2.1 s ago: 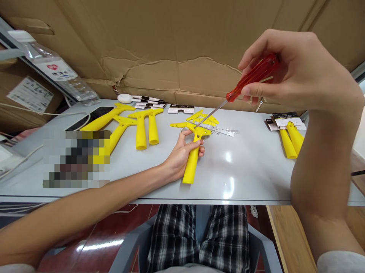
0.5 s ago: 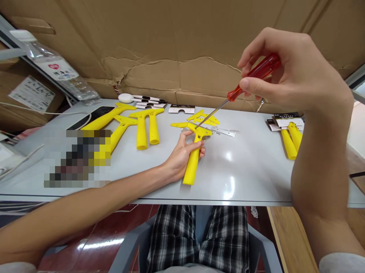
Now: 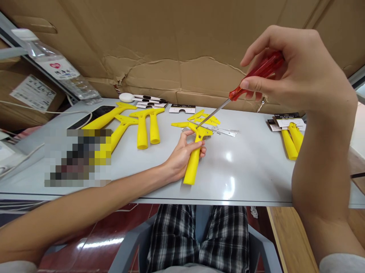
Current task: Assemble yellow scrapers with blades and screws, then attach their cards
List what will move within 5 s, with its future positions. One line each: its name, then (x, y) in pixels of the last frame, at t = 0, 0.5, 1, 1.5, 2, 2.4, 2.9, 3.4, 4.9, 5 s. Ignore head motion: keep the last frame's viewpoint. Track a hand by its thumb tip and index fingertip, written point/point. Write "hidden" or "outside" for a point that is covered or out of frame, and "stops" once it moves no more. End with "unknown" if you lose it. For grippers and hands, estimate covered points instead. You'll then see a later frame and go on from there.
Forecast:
red-handled screwdriver: (244, 85) (243, 85) (243, 86) (244, 86) (242, 87) (242, 87) (242, 88) (242, 90) (256, 130) (253, 133)
yellow scraper: (195, 152) (195, 152) (195, 152) (195, 152) (195, 152) (195, 153) (194, 152) (194, 153) (187, 144) (188, 143)
left hand: (205, 143)/(195, 133) (205, 143)/(195, 132) (205, 143)/(195, 133) (206, 144)/(195, 133) (206, 143)/(195, 133) (205, 143)/(195, 133) (203, 143)/(195, 133) (203, 143)/(195, 133) (196, 130)/(199, 130) (196, 129)/(200, 128)
right hand: (244, 90)/(246, 72) (252, 95)/(243, 71) (244, 91)/(243, 73) (242, 90)/(245, 74) (251, 92)/(242, 72) (238, 86)/(248, 76) (243, 87)/(241, 71) (240, 99)/(239, 72) (259, 133)/(257, 135) (255, 140)/(253, 141)

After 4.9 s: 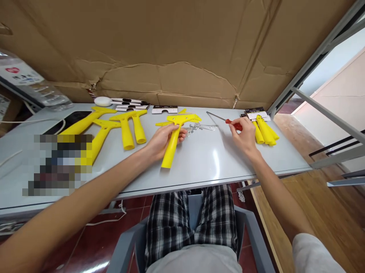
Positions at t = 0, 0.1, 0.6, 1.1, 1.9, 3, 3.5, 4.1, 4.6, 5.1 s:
red-handled screwdriver: (229, 122) (228, 125) (222, 131) (212, 133) (212, 133) (218, 129) (236, 120) stops
yellow scraper: (173, 140) (174, 139) (182, 140) (187, 148) (193, 152) (201, 150) (195, 149) stops
left hand: (180, 127)/(182, 126) (180, 126)/(182, 125) (186, 125)/(181, 126) (196, 135)/(183, 126) (185, 134)/(177, 139) (190, 143)/(195, 138) (180, 153)/(183, 144) (176, 158)/(179, 149) stops
right hand: (231, 125)/(231, 126) (229, 130)/(228, 131) (220, 138)/(218, 139) (181, 168)/(179, 154) (192, 158)/(188, 155) (219, 138)/(219, 135) (213, 154)/(213, 143) (216, 151)/(217, 140) (208, 159)/(208, 145) (205, 161)/(208, 146)

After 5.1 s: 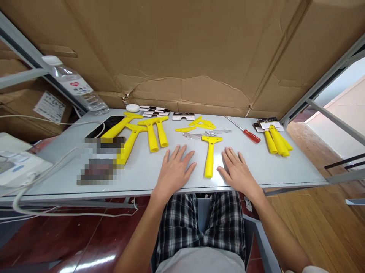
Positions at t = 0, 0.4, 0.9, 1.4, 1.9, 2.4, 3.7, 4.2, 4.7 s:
black and white packaging card: (184, 117) (184, 117) (184, 117) (191, 115) (198, 113) (201, 143) (197, 159) (200, 168) (202, 173)
left hand: (193, 163)/(193, 153) (193, 163)/(193, 152) (193, 153)/(193, 146) unknown
right hand: (219, 167)/(222, 152) (220, 165)/(225, 151) (221, 160)/(224, 147) (221, 160)/(224, 147) (221, 160)/(224, 148) (225, 159)/(222, 156) (216, 160)/(217, 170) (212, 161)/(211, 156) (207, 157)/(205, 154)

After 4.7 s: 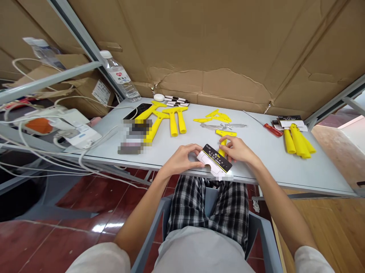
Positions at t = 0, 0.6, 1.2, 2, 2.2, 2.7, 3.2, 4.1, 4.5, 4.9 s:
black and white packaging card: (214, 161) (212, 169) (215, 158) (220, 157) (221, 154) (222, 157) (223, 155) (222, 144) stops
left hand: (206, 165)/(204, 155) (204, 176)/(201, 164) (207, 163)/(207, 154) (212, 161)/(211, 154) (211, 159)/(212, 157) (215, 162)/(216, 164) (216, 162)/(221, 165) (219, 159)/(224, 161) (226, 163)/(228, 159) (222, 162)/(229, 159)
right hand: (220, 147)/(219, 145) (218, 144)/(220, 144) (219, 145)/(220, 146) (228, 155)/(228, 147) (226, 164)/(225, 150) (224, 166)/(222, 151) (226, 163)/(224, 149) (230, 148)/(229, 132) (231, 148)/(224, 140) (230, 148)/(225, 141)

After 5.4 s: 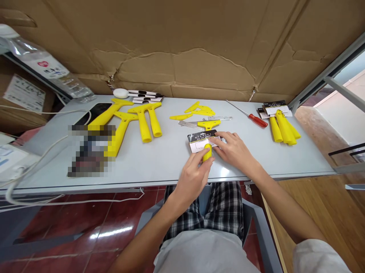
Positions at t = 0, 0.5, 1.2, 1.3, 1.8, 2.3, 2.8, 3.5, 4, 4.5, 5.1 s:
yellow scraper: (208, 144) (210, 143) (212, 143) (213, 144) (215, 146) (215, 146) (215, 146) (215, 146) (215, 146) (219, 146) (250, 148)
black and white packaging card: (202, 141) (209, 134) (211, 127) (211, 127) (212, 127) (214, 127) (214, 127) (214, 127) (214, 127) (212, 128) (236, 127)
left hand: (208, 163)/(215, 160) (209, 165)/(218, 161) (213, 170)/(220, 167) (214, 171)/(221, 168) (202, 155)/(202, 146) (193, 149)/(188, 137) stops
right hand: (217, 145)/(209, 141) (219, 140)/(215, 139) (220, 132)/(217, 130) (221, 132)/(218, 131) (225, 133)/(223, 129) (225, 146)/(229, 133) (225, 148)/(230, 135) (225, 148)/(230, 135) (224, 145)/(225, 139) (216, 139)/(215, 132) (242, 138)/(237, 129)

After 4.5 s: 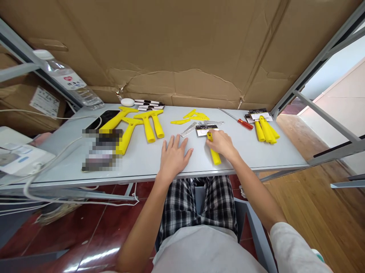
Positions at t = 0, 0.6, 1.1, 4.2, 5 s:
yellow scraper: (213, 145) (235, 143) (269, 126) (261, 129) (261, 129)
black and white packaging card: (206, 130) (224, 128) (263, 114) (255, 116) (255, 116)
left hand: (190, 149)/(186, 139) (190, 149)/(186, 139) (190, 149)/(186, 139) (167, 223)/(182, 221) (154, 133)/(152, 130)
right hand: (210, 139)/(209, 134) (231, 137)/(227, 130) (268, 119)/(268, 114) (210, 133)/(207, 128) (214, 134)/(212, 132)

